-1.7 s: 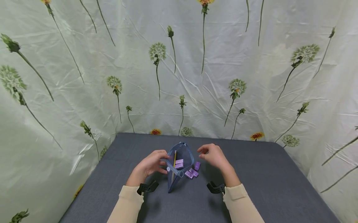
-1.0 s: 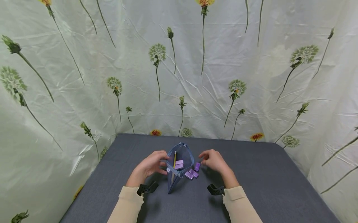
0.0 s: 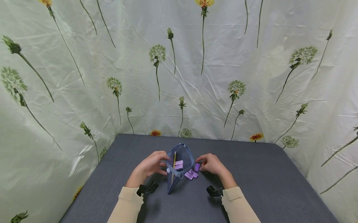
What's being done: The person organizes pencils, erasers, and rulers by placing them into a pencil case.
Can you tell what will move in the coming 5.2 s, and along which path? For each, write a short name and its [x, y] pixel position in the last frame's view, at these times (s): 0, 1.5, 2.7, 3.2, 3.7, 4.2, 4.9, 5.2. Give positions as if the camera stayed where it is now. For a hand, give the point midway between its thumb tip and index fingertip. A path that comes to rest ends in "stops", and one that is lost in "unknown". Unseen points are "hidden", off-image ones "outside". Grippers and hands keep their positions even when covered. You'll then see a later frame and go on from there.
purple eraser: [197, 167] [197, 168] [197, 166] [198, 164] [199, 162] [200, 160] [200, 157] [197, 155]
right hand: [197, 167] [197, 169] [198, 168] [199, 167] [199, 164] [201, 163] [201, 160] [198, 158]

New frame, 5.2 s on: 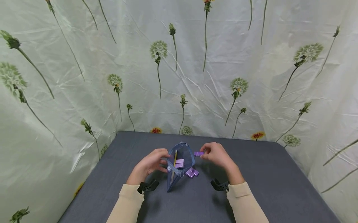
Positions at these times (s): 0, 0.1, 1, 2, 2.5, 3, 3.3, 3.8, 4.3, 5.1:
purple eraser: [199, 154] [198, 153] [187, 154] [182, 156] [180, 156] [179, 162] stops
right hand: [199, 156] [198, 156] [187, 156] [181, 158] [179, 158] [180, 158] [181, 157] [187, 156] [194, 157] [196, 162]

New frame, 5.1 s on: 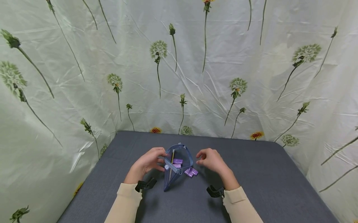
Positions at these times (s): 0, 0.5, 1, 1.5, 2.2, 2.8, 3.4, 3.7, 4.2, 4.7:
purple eraser: [194, 171] [194, 171] [193, 171] [194, 169] [194, 168] [196, 167] [196, 166] [198, 166] [201, 163] [200, 160]
right hand: [195, 162] [194, 168] [192, 172] [194, 173] [197, 170] [198, 169] [198, 169] [200, 167] [203, 164] [201, 162]

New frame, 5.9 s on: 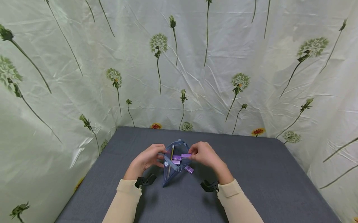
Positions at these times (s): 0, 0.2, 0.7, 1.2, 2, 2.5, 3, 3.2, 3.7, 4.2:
purple eraser: [186, 155] [184, 156] [180, 158] [178, 158] stops
right hand: [188, 157] [186, 158] [181, 159] [179, 160] [184, 155] [191, 151] [193, 154] [193, 156] [190, 164] [188, 172]

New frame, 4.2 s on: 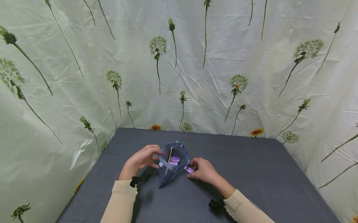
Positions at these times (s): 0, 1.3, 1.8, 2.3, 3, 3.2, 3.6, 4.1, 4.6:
purple eraser: [189, 169] [191, 171] [192, 170] [195, 165] [192, 159] [190, 158] [186, 155] [181, 154] [177, 154]
right hand: [188, 172] [192, 174] [193, 174] [196, 168] [193, 161] [192, 159] [187, 158] [182, 156] [178, 156]

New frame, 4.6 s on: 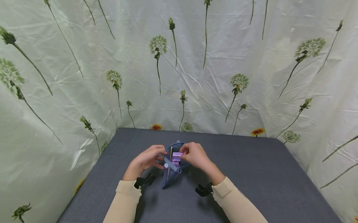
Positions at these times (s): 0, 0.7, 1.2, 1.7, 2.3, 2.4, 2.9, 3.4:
blue mesh pencil case: [174, 164] [173, 164] [174, 164] [176, 164] [179, 165] [179, 166] stops
left hand: [163, 154] [163, 154] [163, 154] [168, 156] [178, 160] [179, 160] [184, 165] [182, 168]
right hand: [179, 156] [177, 156] [178, 156] [185, 155] [195, 157] [196, 157] [198, 159] [201, 161]

